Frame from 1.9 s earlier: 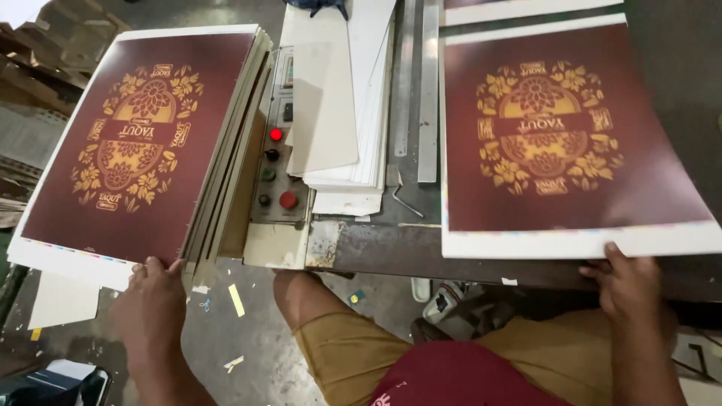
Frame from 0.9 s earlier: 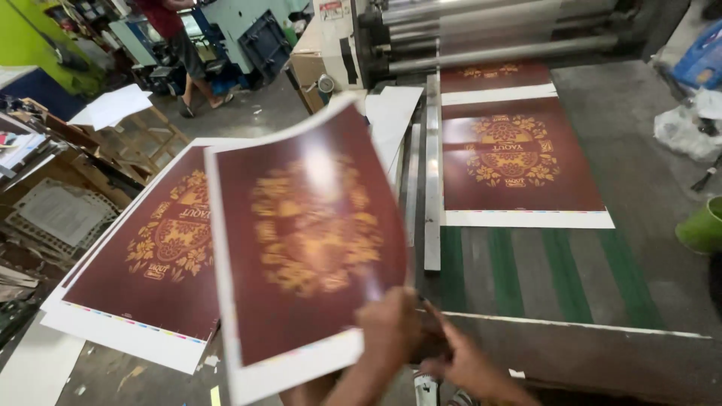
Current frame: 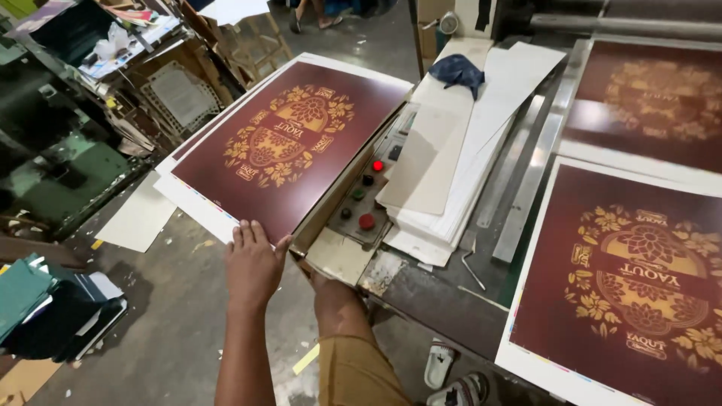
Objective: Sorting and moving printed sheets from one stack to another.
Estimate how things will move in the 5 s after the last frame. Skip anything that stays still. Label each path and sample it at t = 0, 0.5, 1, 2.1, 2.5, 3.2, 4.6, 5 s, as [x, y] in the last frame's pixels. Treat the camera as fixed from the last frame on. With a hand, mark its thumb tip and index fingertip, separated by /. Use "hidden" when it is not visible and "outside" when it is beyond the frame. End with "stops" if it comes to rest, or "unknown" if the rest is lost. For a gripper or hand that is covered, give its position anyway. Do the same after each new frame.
maroon and gold printed sheet: [618, 208] [648, 214] [653, 186] [653, 186] [653, 186] [653, 186] hidden hidden
maroon and gold printed sheet: [288, 133] [293, 119] [286, 140] [653, 266] [661, 254] [656, 172] hidden hidden
maroon and gold printed sheet: hidden hidden [352, 139] [306, 132] [310, 133] [285, 124] [668, 252] [654, 216]
maroon and gold printed sheet: hidden hidden hidden hidden hidden [348, 128] [289, 122] [306, 129]
left hand: [285, 236]/[251, 220] [286, 225]/[269, 237] [270, 231]/[269, 232] [314, 259]/[283, 238] [303, 245]/[295, 251] [292, 238]/[299, 234] [281, 230]/[279, 238] [309, 253]/[296, 257]

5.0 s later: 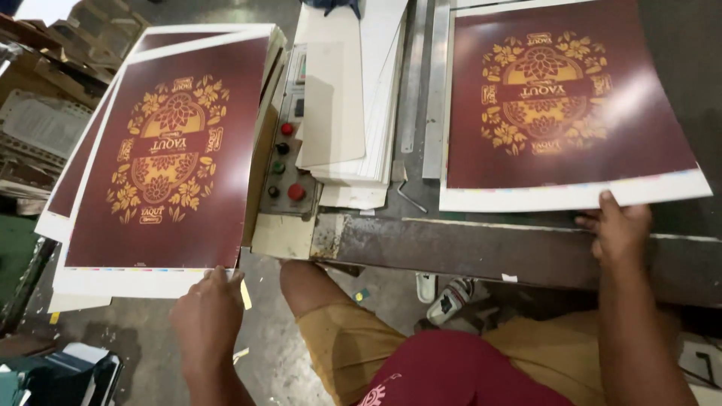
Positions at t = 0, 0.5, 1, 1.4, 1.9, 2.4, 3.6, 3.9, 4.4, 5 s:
maroon and gold printed sheet: [544, 96] [515, 59] [515, 59] [515, 59] hidden hidden hidden hidden hidden hidden
maroon and gold printed sheet: [167, 147] [105, 136] [357, 139] [547, 120] [560, 130] [539, 81] [539, 81] hidden hidden hidden
maroon and gold printed sheet: hidden [122, 159] [122, 159] [122, 159] [170, 133] [132, 162] [552, 128] [575, 136] [559, 91] [565, 23]
maroon and gold printed sheet: hidden hidden hidden hidden hidden [196, 164] [148, 131] [169, 133] [181, 135] [390, 113]
left hand: [233, 274]/[223, 283] [217, 260]/[221, 248] [438, 264]/[424, 232] [220, 270]/[179, 273] [215, 262]/[206, 278] [141, 284]/[150, 297] [218, 259]/[186, 256] [210, 254]/[204, 273] [230, 245]/[227, 263] [475, 238]/[465, 238]
right hand: [606, 196]/[611, 189] [546, 203]/[529, 198] [477, 246]/[474, 229] [637, 228]/[637, 216] [630, 253]/[636, 243] [610, 217]/[617, 205] [671, 262]/[664, 254] [674, 279]/[676, 273] [621, 204]/[623, 197] [443, 285]/[437, 259]

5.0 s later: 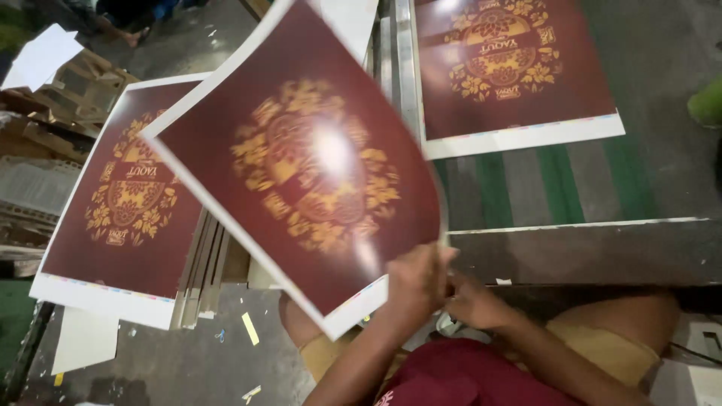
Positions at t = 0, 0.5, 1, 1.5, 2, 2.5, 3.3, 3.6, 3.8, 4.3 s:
maroon and gold printed sheet: [316, 169] [441, 156] [556, 143] [521, 115] [513, 45] [513, 45] hidden hidden hidden hidden
maroon and gold printed sheet: [130, 180] [130, 180] [130, 180] [155, 174] [188, 187] [360, 150] [549, 138] [535, 126] [515, 117] [476, 54]
maroon and gold printed sheet: hidden hidden hidden hidden [125, 196] [125, 196] [125, 196] [160, 171] [150, 177] [101, 206]
left hand: [451, 255]/[441, 256] [241, 265]/[235, 254] [186, 314]/[167, 311] [140, 319]/[144, 328] [245, 286]/[248, 272] [479, 276]/[459, 264] [188, 312]/[160, 314] [154, 313]/[156, 322] [159, 316]/[155, 324] [145, 318]/[146, 336]
right hand: [436, 301]/[428, 275] [566, 250]/[565, 253] [665, 276]/[651, 277] [590, 214]/[593, 206] [539, 235]/[535, 222] [459, 278]/[456, 267] [670, 261]/[671, 255] [633, 246]/[634, 243] [611, 219]/[614, 207] [581, 165]/[587, 156]

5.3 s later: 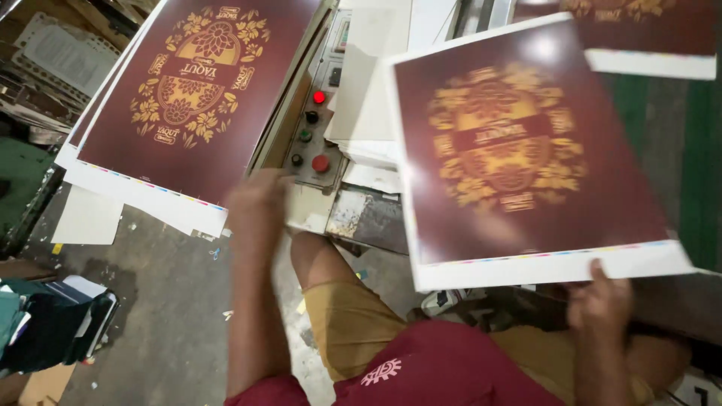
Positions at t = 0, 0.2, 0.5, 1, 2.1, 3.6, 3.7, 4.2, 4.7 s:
maroon and gold printed sheet: [504, 138] [590, 147] [616, 150] [617, 90] [637, 5] hidden hidden hidden hidden
maroon and gold printed sheet: [197, 77] [197, 77] [197, 77] [198, 69] [467, 119] outside stops
maroon and gold printed sheet: hidden hidden hidden [251, 96] [251, 96] [194, 87] [190, 83] [409, 103] [617, 135]
left hand: [283, 181]/[281, 177] [231, 192]/[187, 184] [235, 222]/[199, 219] [167, 201]/[164, 220] [375, 207]/[382, 201] [180, 182]/[166, 200] [185, 169]/[180, 188] [523, 246]/[516, 232] [338, 215]/[300, 186]
right hand: [593, 260]/[602, 245] [669, 289]/[684, 274] [684, 297]/[700, 282] [671, 193]/[672, 186] [564, 249]/[563, 240] [622, 238]/[632, 223] [598, 240]/[601, 224] [457, 260]/[454, 242] [663, 279]/[672, 271]

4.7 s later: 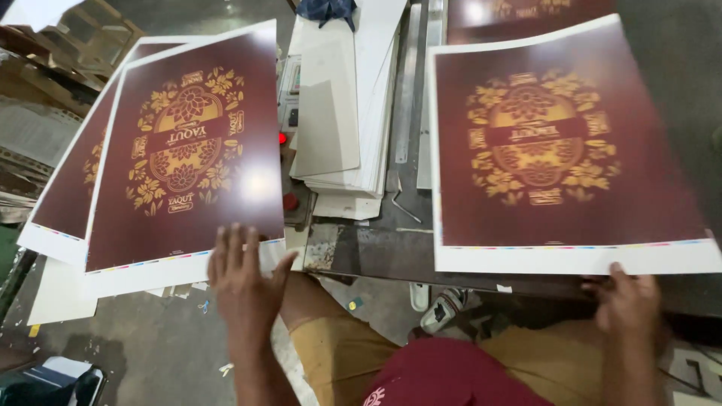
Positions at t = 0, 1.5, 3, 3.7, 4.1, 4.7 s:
maroon and gold printed sheet: [539, 138] [531, 21] hidden hidden hidden hidden
maroon and gold printed sheet: [186, 141] [348, 148] [528, 89] [516, 35] [516, 35] hidden
maroon and gold printed sheet: [77, 175] [77, 175] [143, 150] [327, 158] [436, 155] [544, 143]
maroon and gold printed sheet: hidden hidden [123, 138] [123, 138] [123, 138] [141, 137]
left hand: [292, 251]/[251, 228] [474, 257]/[463, 240] [175, 240]/[174, 260] [465, 251]/[456, 237] [234, 221]/[237, 216] [162, 263]/[148, 265]
right hand: [613, 261]/[619, 252] [451, 261]/[449, 255] [596, 177]/[601, 168] [446, 275]/[452, 258] [548, 251]/[552, 244] [626, 255]/[638, 242]

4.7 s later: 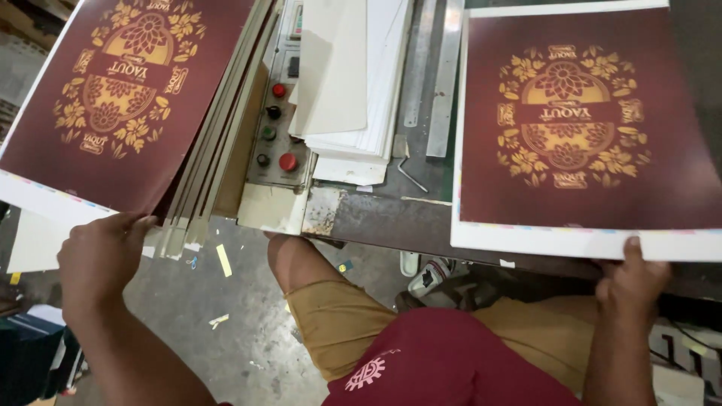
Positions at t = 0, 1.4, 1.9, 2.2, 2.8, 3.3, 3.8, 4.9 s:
maroon and gold printed sheet: [567, 116] [547, 1] hidden hidden hidden hidden hidden hidden
maroon and gold printed sheet: [124, 77] [423, 111] [568, 111] [572, 108] [576, 22] [576, 22] [576, 22] hidden
maroon and gold printed sheet: hidden [110, 83] [110, 83] [133, 72] [200, 104] [355, 120] [504, 127] [591, 49]
maroon and gold printed sheet: hidden hidden hidden hidden [88, 112] [88, 112] [88, 112] [187, 121]
left hand: [152, 221]/[136, 222] [323, 201]/[316, 176] [168, 235]/[127, 226] [137, 217]/[124, 227] [257, 200]/[260, 198] [483, 234]/[473, 217] [194, 180]/[178, 176] [235, 199]/[226, 213]
right hand: [631, 238]/[644, 226] [521, 228]/[520, 225] [636, 250]/[638, 236] [618, 240]/[621, 231] [562, 218]/[563, 203] [448, 247]/[445, 238] [582, 243]/[585, 232] [594, 186]/[598, 178]

